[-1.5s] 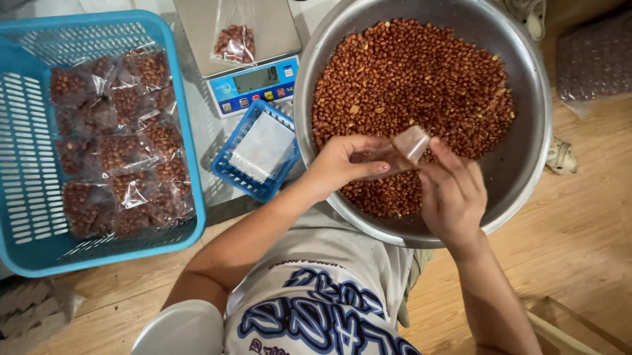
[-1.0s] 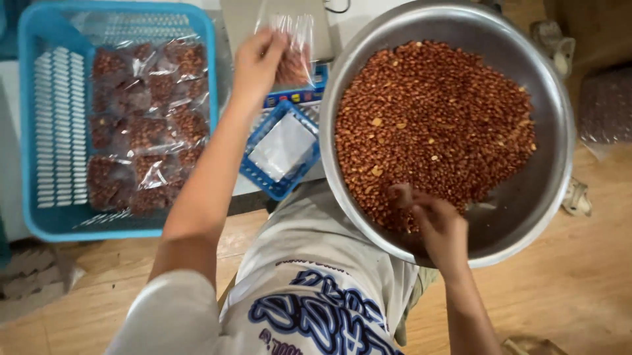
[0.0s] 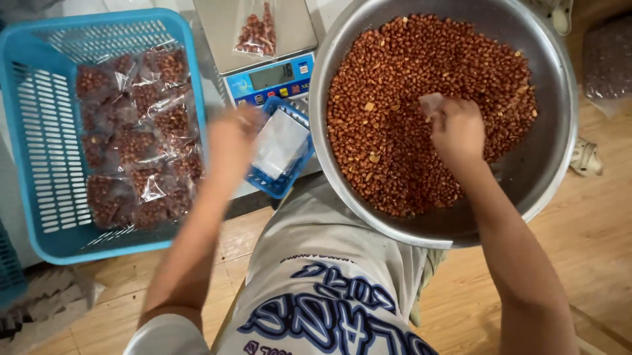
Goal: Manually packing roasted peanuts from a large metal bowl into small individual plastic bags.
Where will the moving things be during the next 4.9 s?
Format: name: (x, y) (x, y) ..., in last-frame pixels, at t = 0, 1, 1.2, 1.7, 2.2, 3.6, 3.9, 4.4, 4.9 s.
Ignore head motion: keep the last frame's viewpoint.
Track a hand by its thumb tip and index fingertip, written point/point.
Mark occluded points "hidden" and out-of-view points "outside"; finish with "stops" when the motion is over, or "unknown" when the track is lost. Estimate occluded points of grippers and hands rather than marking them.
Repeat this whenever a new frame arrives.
small translucent plastic scoop: (432, 106) (446, 126) (440, 133) (442, 146) (437, 141) (411, 123) (383, 135) (376, 141) (382, 136)
small clear peanut bag: (257, 32) (257, 32) (257, 32) (290, 70) (325, 110) (341, 118) (377, 187) (342, 183) (168, 94)
small clear peanut bag: hidden (404, 145) (394, 162) (260, 30) (256, 27) stops
left hand: (255, 122)/(255, 116) (394, 153)/(396, 135) (392, 142)/(391, 123) outside (314, 93)/(326, 89) (331, 84)/(344, 88) (390, 168)/(394, 158) (352, 162)/(355, 158) (196, 85)/(191, 76)
right hand: (429, 116)/(433, 112) (460, 146)/(460, 138) (457, 150)/(455, 142) (470, 169)/(465, 161) (461, 169)/(460, 159) (415, 139)/(415, 139) (404, 146)/(399, 144) (398, 152)/(395, 149) (404, 146)/(401, 144)

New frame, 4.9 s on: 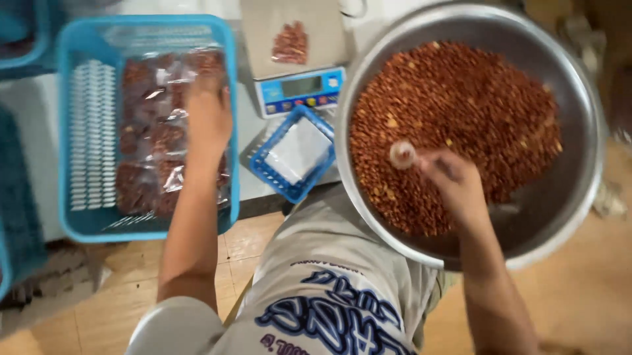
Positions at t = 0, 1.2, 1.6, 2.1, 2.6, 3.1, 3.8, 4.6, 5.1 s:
small translucent plastic scoop: (402, 154) (445, 167) (413, 203) (456, 172) (477, 153) (480, 152) (436, 188) (439, 221) (404, 182)
small clear peanut bag: (202, 97) (198, 122) stops
small clear peanut bag: (289, 41) (289, 41) (289, 41) (272, 13) (366, 159) (391, 204) (190, 133) (207, 160) (207, 160)
small clear peanut bag: hidden (408, 180) (371, 109) (295, 44) stops
left hand: (229, 91)/(226, 82) (424, 186)/(425, 160) (371, 94)/(373, 85) outside (361, 135)/(375, 135) (391, 203)/(407, 180) (208, 169)/(214, 145) (320, 159)/(329, 149) (365, 162)/(367, 146)
right hand: (423, 165)/(420, 163) (465, 192)/(461, 186) (429, 212)/(427, 202) (471, 199)/(471, 192) (485, 180)/(483, 174) (490, 179)/(492, 171) (451, 212)/(450, 202) (460, 228)/(463, 226) (430, 196)/(423, 193)

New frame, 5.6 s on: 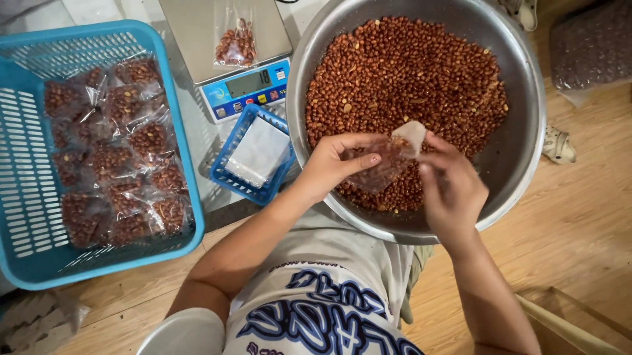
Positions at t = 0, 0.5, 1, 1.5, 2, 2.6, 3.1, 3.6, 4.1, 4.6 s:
small translucent plastic scoop: (408, 139) (407, 136) (396, 143) (371, 145) (413, 96) (382, 81) (371, 71) (441, 53) (342, 138) (390, 129)
small clear peanut bag: (235, 42) (242, 51) (252, 64) (297, 187) (163, 186) (163, 219) stops
small clear peanut bag: (375, 168) (248, 49) (238, 49) (227, 48) stops
small clear peanut bag: hidden hidden hidden hidden hidden (261, 142) (269, 151) (264, 129) (262, 129) (357, 154)
left hand: (378, 159)/(381, 137) (232, 24)/(235, 22) (229, 60)/(245, 56) (287, 181)/(299, 167) (178, 181)/(172, 164) (270, 149)/(271, 147) (273, 145)/(275, 144) (254, 129)/(254, 123) (264, 128)/(263, 119) (350, 165)/(352, 139)
right hand: (424, 163)/(420, 157) (422, 163)/(421, 156) (420, 163)/(417, 156) (384, 167)/(382, 161) (420, 106)/(424, 104) (393, 98)/(399, 94) (372, 86)/(376, 81) (440, 61)/(444, 59) (351, 145)/(353, 148) (409, 149)/(407, 150)

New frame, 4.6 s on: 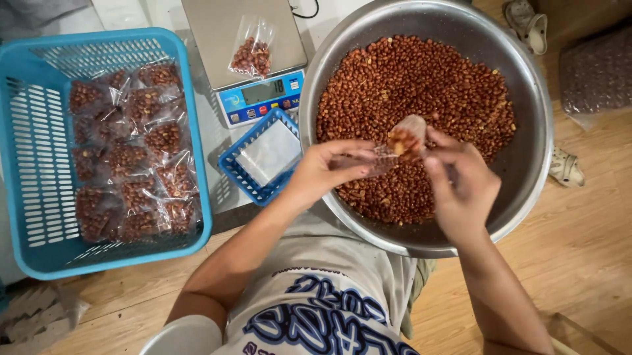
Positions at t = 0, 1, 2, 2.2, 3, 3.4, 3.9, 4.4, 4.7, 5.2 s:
small translucent plastic scoop: (407, 136) (394, 157) (357, 160) (385, 142) (395, 150) (410, 141) (393, 164) (373, 163) (413, 144) (357, 186)
small clear peanut bag: (251, 54) (218, 22) (100, 144) (104, 148) (117, 163) stops
small clear peanut bag: (373, 160) (246, 62) (246, 62) (246, 62) (246, 62) (246, 62) (198, 70) (137, 82) (145, 84) (145, 84)
small clear peanut bag: hidden hidden hidden hidden (357, 158) (376, 173) (255, 56) (252, 52) stops
left hand: (365, 170)/(367, 145) (208, 13)/outside (121, 152)/(121, 144) (189, 156)/(182, 145) (348, 162)/(349, 145) (375, 174)/(380, 148) (244, 40)/(241, 32) (145, 76)/(145, 62) (227, 117)/(226, 106) (266, 123)/(275, 122)
right hand: (425, 156)/(422, 157) (415, 175)/(413, 169) (370, 171)/(372, 169) (393, 153)/(404, 157) (416, 167)/(413, 165) (423, 166)/(424, 161) (408, 180)/(410, 174) (390, 177)/(392, 170) (420, 161)/(422, 155) (384, 189)/(380, 189)

